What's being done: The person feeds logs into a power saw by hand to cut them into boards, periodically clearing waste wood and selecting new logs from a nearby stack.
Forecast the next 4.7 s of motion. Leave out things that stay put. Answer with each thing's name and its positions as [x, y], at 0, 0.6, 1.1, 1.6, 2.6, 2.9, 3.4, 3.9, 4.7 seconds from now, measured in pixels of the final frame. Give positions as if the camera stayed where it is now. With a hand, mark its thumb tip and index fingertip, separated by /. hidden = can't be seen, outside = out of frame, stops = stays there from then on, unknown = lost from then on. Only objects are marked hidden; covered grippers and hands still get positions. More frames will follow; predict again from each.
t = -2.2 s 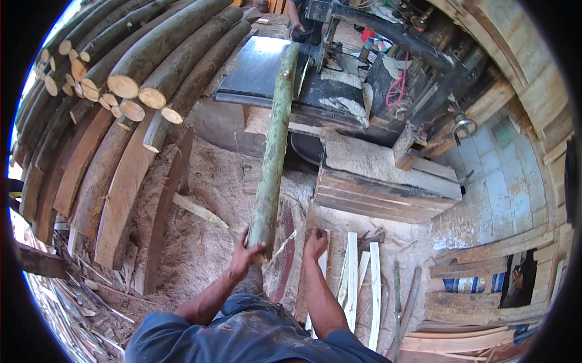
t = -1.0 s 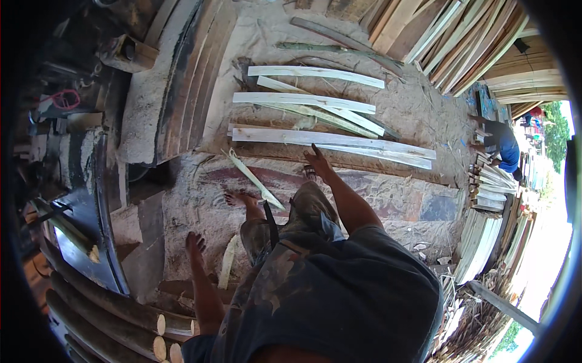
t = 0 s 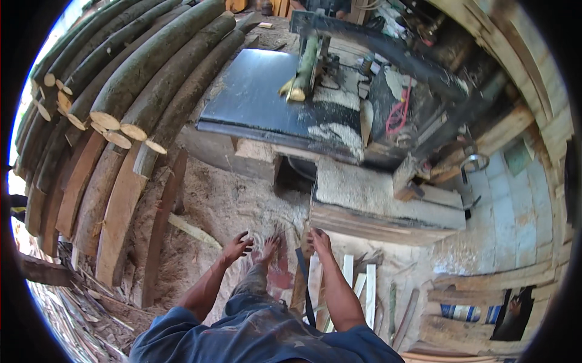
green mossy log: [306, 65] [302, 96] [289, 130] [270, 199] [247, 166] [258, 121] [313, 60] stops
narrow green bark offcut: hidden [288, 87] [278, 116] [259, 174] [168, 240] [150, 255] stops
left hand: [251, 239]/[247, 233] [294, 129]/[286, 128] [278, 187]/[270, 178] [263, 262]/[253, 246] [203, 257]/[191, 252] [200, 313]/[193, 319] [208, 323]/[207, 325] [174, 245]/[173, 245] [275, 123]/[268, 121]
right hand: [312, 228]/[310, 229] [290, 139]/[301, 144] [274, 200]/[290, 197] [258, 280]/[274, 267] [255, 223]/[261, 215] [273, 167]/[270, 164] [281, 257]/[284, 257] [280, 264]/[283, 266] [306, 118]/[312, 119]

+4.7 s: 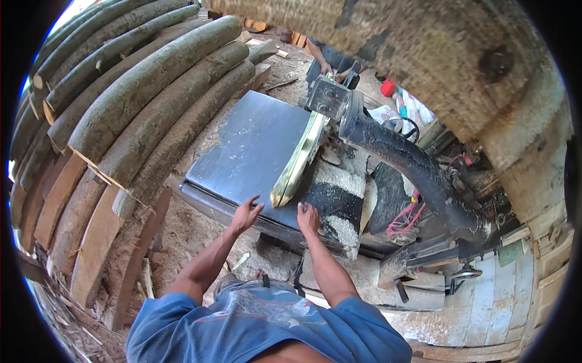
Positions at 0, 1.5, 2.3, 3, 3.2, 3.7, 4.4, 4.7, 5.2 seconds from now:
green mossy log: [298, 159] [235, 302] [239, 230] [275, 189] [286, 177] [313, 147] [304, 152] [293, 167] [275, 214]
pale sawn board: hidden [263, 267] [251, 316] outside outside hidden hidden hidden hidden
left hand: [264, 205]/[257, 197] [212, 354]/[212, 341] [203, 283]/[217, 279] outside/[213, 362] [191, 342]/[190, 335] [196, 296]/[193, 288] [264, 199]/[265, 200] [274, 195]/[268, 200] [264, 264]/[260, 254]
right hand: [300, 203]/[306, 201] [228, 358]/[243, 346] outside outside outside [276, 306]/[279, 301] [291, 184]/[299, 189] [273, 207]/[286, 211] [246, 277]/[262, 268]

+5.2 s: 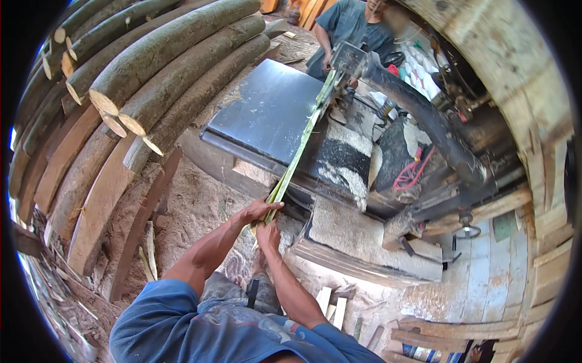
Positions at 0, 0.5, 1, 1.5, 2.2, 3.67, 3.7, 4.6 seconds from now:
green mossy log: [301, 150] [271, 224] [244, 326] [269, 343] outside hidden hidden hidden
pale log with branch stubs: [123, 22] [123, 22] [123, 22] hidden hidden [114, 10] [116, 10] [139, 3]
narrow pale sawn board: hidden hidden [264, 273] [302, 347] hidden hidden hidden hidden
left hand: [283, 205]/[276, 201] [251, 277]/[243, 260] [231, 343]/[227, 326] [265, 333]/[266, 328] outside [80, 64]/[71, 45] [79, 65]/[71, 46] [89, 56]/[103, 36]
right hand: [263, 221]/[279, 213] [229, 289]/[249, 277] outside/[227, 357] outside [250, 265]/[253, 262] [231, 205]/[233, 207] [231, 212]/[233, 215] [203, 166]/[205, 170]

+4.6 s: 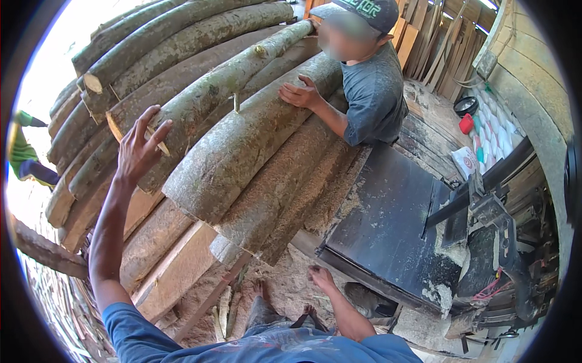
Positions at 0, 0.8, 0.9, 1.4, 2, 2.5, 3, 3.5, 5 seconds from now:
pale log with branch stubs: [232, 77] [285, 137] [325, 157] [422, 268] [379, 355] [482, 356] stops
left hand: [151, 145]/[170, 121] [240, 279]/[273, 315] [268, 303]/[300, 323] [336, 329]/[333, 304] [301, 338]/[301, 328] outside unknown
right hand: [309, 270]/[309, 270] [275, 281]/[247, 269] [298, 294]/[278, 284] [335, 320]/[353, 314] [333, 336]/[346, 326] [360, 353]/[365, 351] [419, 328]/[417, 332] outside [363, 339]/[361, 341]

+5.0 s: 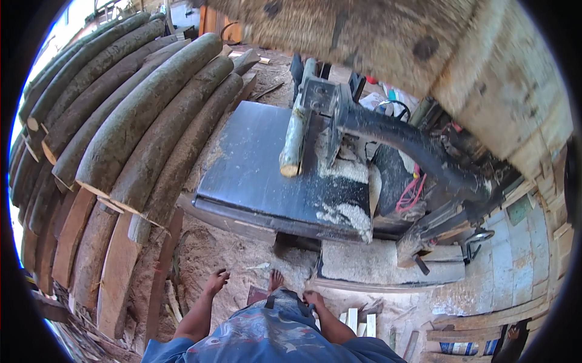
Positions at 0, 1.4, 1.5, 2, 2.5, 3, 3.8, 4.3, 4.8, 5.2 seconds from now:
pale log with branch stubs: [298, 123] [290, 173] [288, 179] [272, 256] [254, 352] [244, 311] [243, 182] stops
left hand: [228, 273]/[225, 270] [266, 262]/[261, 253] [265, 271]/[259, 261] [252, 327]/[248, 312] outside [231, 338]/[250, 335] [345, 335]/[347, 328] unknown
right hand: [302, 293]/[303, 297] [269, 252]/[285, 244] [267, 262]/[284, 254] [254, 318]/[273, 306] outside/[264, 359] outside outside/[339, 358] unknown

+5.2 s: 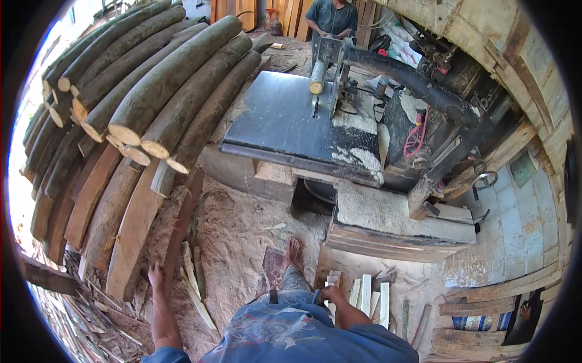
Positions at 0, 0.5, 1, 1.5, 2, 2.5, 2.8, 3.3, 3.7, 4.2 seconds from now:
pale log with branch stubs: [320, 71] [320, 71] [320, 71] [320, 114] [320, 133] [313, 188] [300, 242] [262, 293] [268, 139] hidden
wide bark slab with knot: hidden hidden hidden hidden hidden [300, 173] [287, 225] [237, 259] [199, 233] [242, 326]
left hand: [156, 262]/[159, 265] [261, 229]/[260, 229] [270, 174]/[268, 175] [312, 155]/[295, 160] [311, 202]/[298, 190] unknown
right hand: [321, 291]/[323, 293] [331, 211]/[332, 210] [321, 145]/[329, 151] [300, 176]/[314, 173] [294, 219]/[311, 211] [281, 283]/[300, 268] [270, 319]/[290, 302] [255, 351]/[253, 337] [274, 193]/[258, 187] [207, 286]/[202, 280]

